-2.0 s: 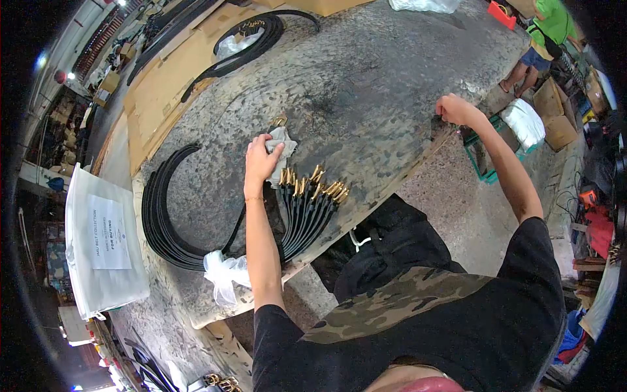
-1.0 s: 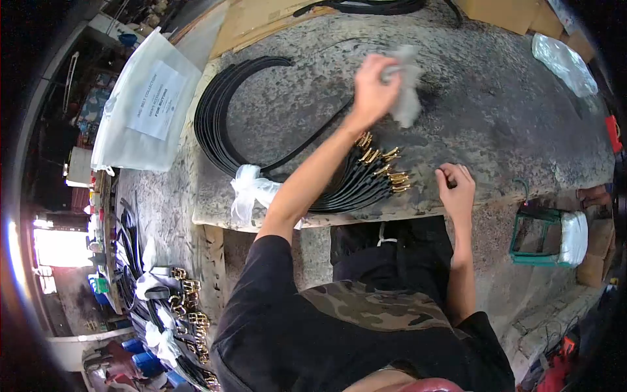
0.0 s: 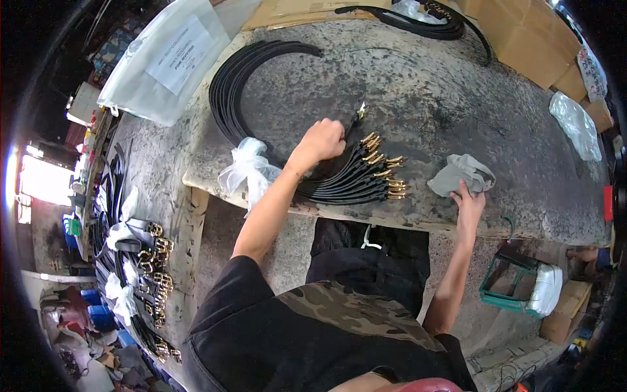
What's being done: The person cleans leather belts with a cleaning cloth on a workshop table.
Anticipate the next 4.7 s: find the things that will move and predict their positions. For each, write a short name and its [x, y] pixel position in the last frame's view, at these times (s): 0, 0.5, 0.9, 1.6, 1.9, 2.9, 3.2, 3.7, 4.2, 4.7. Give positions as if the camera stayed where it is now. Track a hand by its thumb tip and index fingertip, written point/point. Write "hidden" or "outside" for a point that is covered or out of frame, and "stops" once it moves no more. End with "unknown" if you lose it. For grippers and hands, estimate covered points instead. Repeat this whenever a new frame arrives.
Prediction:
grey cleaning cloth: [462, 175] [425, 153] [418, 161] [428, 158] stops
tied bundle of black belts with gold buckles: [249, 149] [246, 150] [238, 148] [234, 153] [236, 153] [235, 146] [236, 146] [247, 146] [258, 145] [252, 145]
left hand: [341, 137]/[337, 135] [343, 167]/[339, 164] [336, 175]/[337, 172] [345, 186]/[333, 183] [342, 204]/[322, 187] [363, 153]/[345, 136] [360, 154]/[347, 133] [352, 163]/[348, 125] [362, 161]/[358, 127] [354, 147]/[352, 126]
right hand: [462, 179]/[467, 176] [389, 192]/[394, 164] [422, 168]/[419, 153] [354, 203]/[346, 174] [356, 199]/[343, 175] [377, 193]/[372, 153] [376, 191]/[376, 146] [379, 192]/[385, 142] [392, 176]/[386, 145] [386, 186]/[377, 142]

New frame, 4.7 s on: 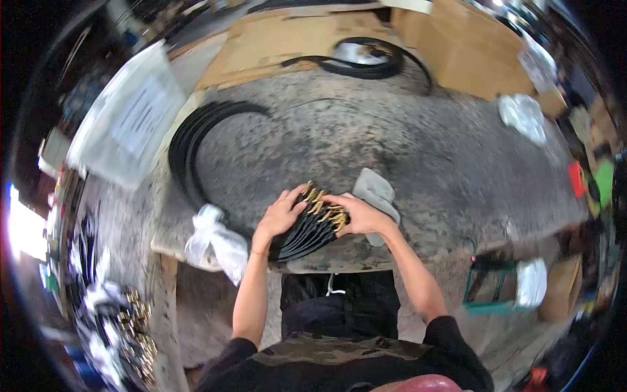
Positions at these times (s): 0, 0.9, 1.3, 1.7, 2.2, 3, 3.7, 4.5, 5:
tied bundle of black belts with gold buckles: [209, 216] [207, 226] [206, 234] [215, 229] [216, 227] [220, 222] [219, 221] [223, 202] [224, 198]
left hand: [304, 205]/[300, 184] [224, 248]/[224, 250] [209, 243]/[211, 246] [203, 172]/[174, 171] [191, 181]/[171, 173] [194, 178]/[174, 175] [201, 138]/[186, 133] [288, 147]/[296, 137] [243, 175]/[253, 150]
right hand: [339, 236]/[325, 197] [296, 258]/[284, 235] [294, 260]/[285, 238] [306, 265]/[329, 233] [270, 213]/[304, 185] [247, 193]/[247, 156] [247, 192]/[244, 163] [245, 185]/[250, 156] [255, 156]/[260, 150]

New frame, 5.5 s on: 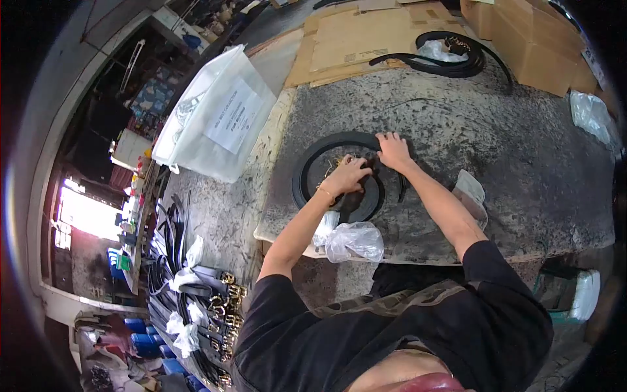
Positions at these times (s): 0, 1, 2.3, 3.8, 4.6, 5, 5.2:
left hand: [356, 190]/[371, 172] [376, 201]/[364, 186] [315, 192]/[294, 191] [354, 182]/[367, 164] [353, 168]/[360, 153] stops
right hand: [380, 153]/[380, 136] [390, 186]/[390, 169] [383, 176]/[384, 152] [376, 178]/[376, 149] [378, 186]/[388, 162] [394, 192]/[387, 168] [388, 192]/[367, 174]

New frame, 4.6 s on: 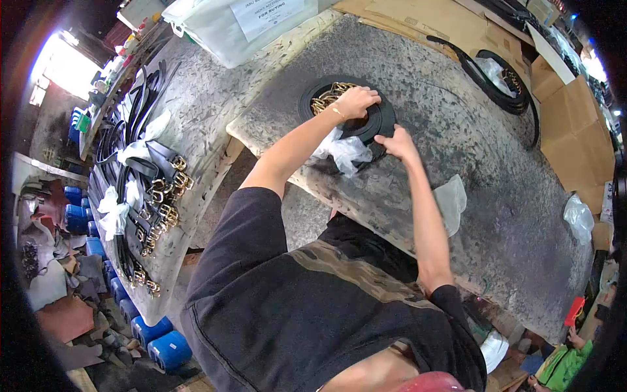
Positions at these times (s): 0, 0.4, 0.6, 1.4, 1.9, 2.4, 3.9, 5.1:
tied bundle of black belts with gold buckles: [345, 123] [347, 124] [345, 123] [343, 124] [382, 53] [515, 78] [505, 92] [505, 92]
left hand: [363, 111]/[378, 102] [364, 112]/[375, 103] [366, 112]/[375, 103] [365, 106]/[374, 100] [257, 55]/[261, 66] [423, 127]/[424, 125] [349, 169]/[365, 159] [376, 131]/[368, 134]
right hand: [379, 140]/[398, 126] [390, 155]/[396, 130] [386, 151]/[378, 123] [370, 153]/[357, 125] [416, 29]/[403, 53] [507, 65]/[523, 67] [369, 163]/[375, 159] [480, 306]/[480, 308]

